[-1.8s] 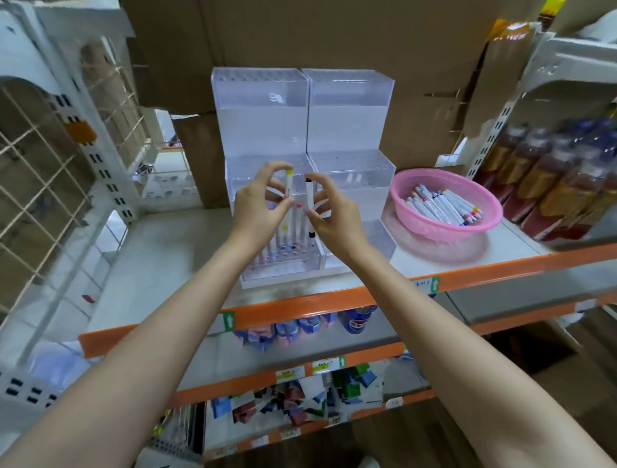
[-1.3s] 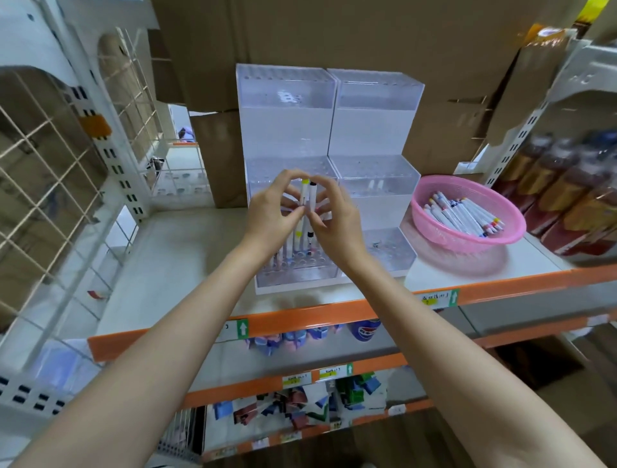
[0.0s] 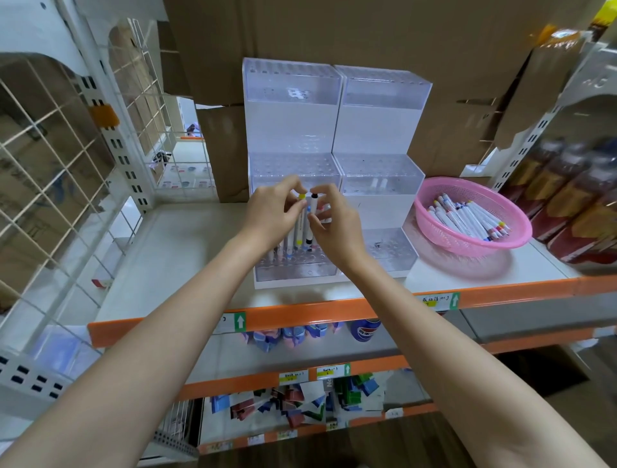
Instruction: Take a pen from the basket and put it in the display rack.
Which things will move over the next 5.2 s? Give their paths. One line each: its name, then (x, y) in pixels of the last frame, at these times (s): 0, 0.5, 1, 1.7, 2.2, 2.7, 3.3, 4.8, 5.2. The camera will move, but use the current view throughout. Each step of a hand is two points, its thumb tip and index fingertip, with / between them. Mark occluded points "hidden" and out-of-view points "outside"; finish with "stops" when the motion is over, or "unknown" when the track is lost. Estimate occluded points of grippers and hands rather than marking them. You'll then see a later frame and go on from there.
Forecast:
white marker with yellow cap: (300, 222) (300, 236) stops
white marker with black cap: (311, 219) (312, 220) (313, 219) (310, 229) (309, 235) stops
left hand: (304, 199)/(300, 194) (301, 219)/(297, 215) (298, 226)/(297, 217) (289, 240)/(297, 211) (287, 240)/(297, 211) (289, 242)/(297, 211) (363, 252)/(368, 219) (452, 216)/(443, 213) (448, 223)/(446, 214)
right hand: (313, 215)/(314, 195) (312, 216)/(315, 195) (315, 214)/(316, 194) (312, 225)/(311, 209) (312, 232)/(313, 219) (314, 222)/(314, 206) (384, 245)/(387, 210) (462, 216)/(472, 220) (467, 219)/(485, 218)

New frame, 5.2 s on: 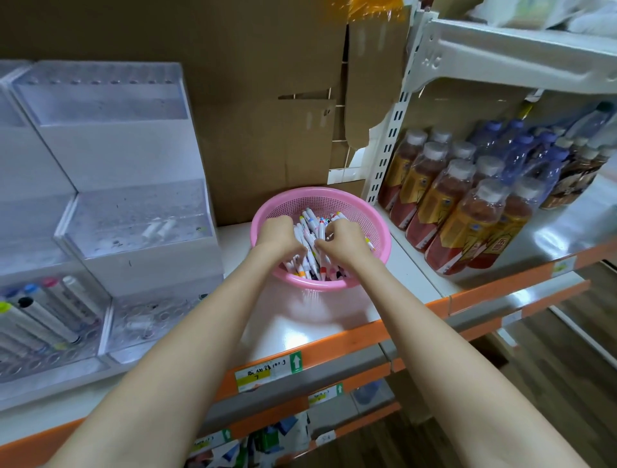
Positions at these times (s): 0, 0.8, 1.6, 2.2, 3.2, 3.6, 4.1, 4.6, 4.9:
white marker with orange cap: hidden (305, 235) (304, 218) (249, 229) (19, 282) (35, 293) (42, 303) (49, 306) (58, 314)
white marker with red cap: hidden (326, 246) (325, 226) (274, 227) (51, 280) (57, 282) (61, 288) (61, 291) (66, 293)
left hand: (300, 250)/(290, 242) (304, 220)/(304, 224) (306, 204)/(299, 186) (254, 218)/(247, 194) (10, 265)/outside (28, 277)/outside (32, 279)/(5, 266) (37, 287)/(18, 281) (38, 294)/(34, 296)
right hand: (323, 241)/(336, 242) (322, 239)/(329, 248) (322, 219)/(323, 191) (270, 218)/(273, 188) (34, 268)/(34, 236) (45, 271)/(45, 239) (44, 270)/(54, 249) (42, 270)/(59, 261) (52, 272)/(63, 264)

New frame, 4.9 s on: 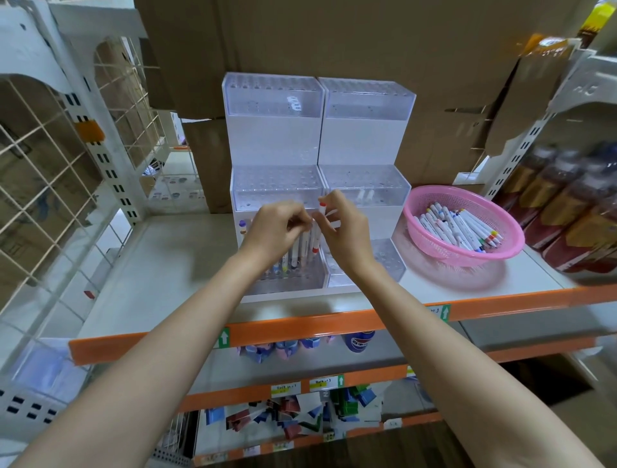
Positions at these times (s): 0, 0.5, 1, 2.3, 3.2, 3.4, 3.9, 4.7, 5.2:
white marker with red cap: (318, 228) (316, 230) (315, 232) (313, 248) (317, 242) stops
left hand: (305, 225)/(307, 225) (304, 229)/(307, 226) (296, 237)/(298, 228) (293, 250)/(301, 223) (431, 239)/(431, 227) (460, 236)/(456, 229) (435, 218)/(432, 221) (444, 231)/(439, 233) (440, 225)/(440, 216)
right hand: (315, 212)/(322, 208) (314, 214)/(318, 208) (317, 221)/(318, 211) (315, 234)/(316, 227) (441, 232)/(442, 212) (469, 231)/(467, 215) (457, 220)/(461, 222) (470, 226)/(472, 227) (455, 222)/(453, 219)

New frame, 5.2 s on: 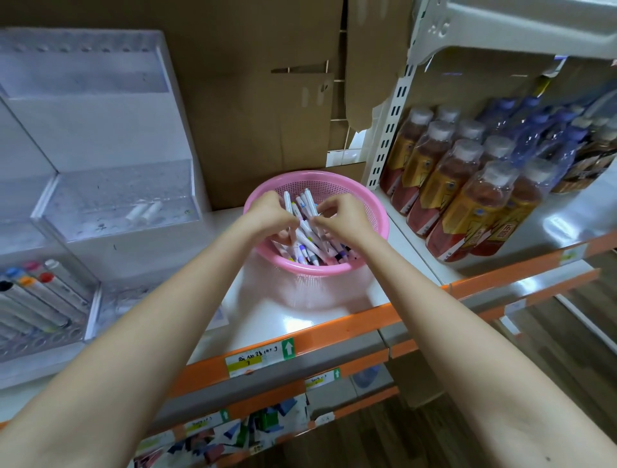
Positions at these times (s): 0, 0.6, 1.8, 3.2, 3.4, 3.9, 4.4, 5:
white marker with pale gray cap: (289, 214) (293, 201) outside outside outside outside outside outside
white marker with gray cap: (314, 210) (310, 200) (21, 282) outside outside outside outside outside
left hand: (290, 227)/(292, 216) (297, 216)/(295, 165) outside outside outside outside outside outside
right hand: (314, 220)/(315, 215) (303, 209)/(307, 165) outside/(7, 276) outside outside outside outside outside

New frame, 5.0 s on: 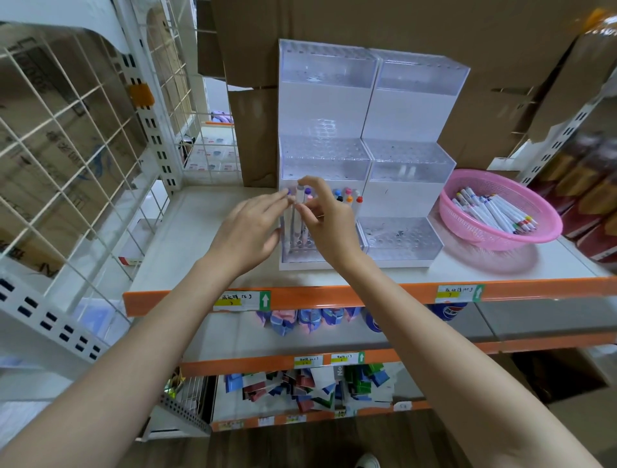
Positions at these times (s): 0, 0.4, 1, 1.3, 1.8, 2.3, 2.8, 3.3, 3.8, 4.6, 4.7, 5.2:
white marker with gray cap: (299, 216) (298, 224) (297, 228) stops
white marker with pink cap: hidden hidden hidden hidden hidden hidden hidden hidden hidden (502, 182) (506, 177) (488, 178)
white marker with black cap: hidden hidden hidden hidden hidden hidden hidden hidden hidden (511, 190) (514, 188) (489, 189)
left hand: (276, 231)/(288, 196) (275, 228)/(290, 193) (277, 228)/(291, 193) (294, 226)/(302, 193) (342, 214)/(327, 193) (466, 211)/(453, 192) (479, 211)/(473, 201) (484, 213)/(462, 200) (491, 219)/(479, 212) (496, 179)/(507, 151) (501, 175)/(511, 147) (481, 179)/(497, 150)
right hand: (298, 203)/(302, 183) (300, 214)/(300, 194) (298, 217)/(300, 199) (312, 221)/(314, 198) (392, 230)/(392, 203) (466, 207)/(463, 186) (502, 212)/(498, 200) (486, 214)/(492, 214) (491, 215)/(495, 221) (507, 188)/(513, 162) (511, 184)/(519, 159) (488, 185)/(494, 155)

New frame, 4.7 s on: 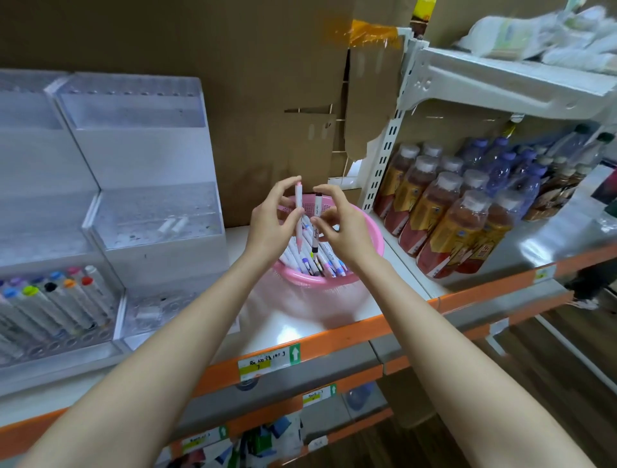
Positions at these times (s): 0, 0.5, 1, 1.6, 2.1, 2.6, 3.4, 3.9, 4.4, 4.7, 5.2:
white marker with pink cap: (299, 214) (231, 235) (32, 298) outside outside outside outside outside outside stops
white marker with black cap: (316, 223) (260, 240) (102, 284) outside outside outside outside outside (6, 314) outside (3, 323)
left hand: (300, 210)/(301, 179) (238, 233)/(237, 198) (55, 283)/(40, 243) outside outside outside outside outside outside outside outside
right hand: (313, 219)/(313, 191) (259, 235)/(254, 199) (101, 275)/(86, 236) outside outside outside outside outside (0, 305)/outside outside (4, 313)/outside

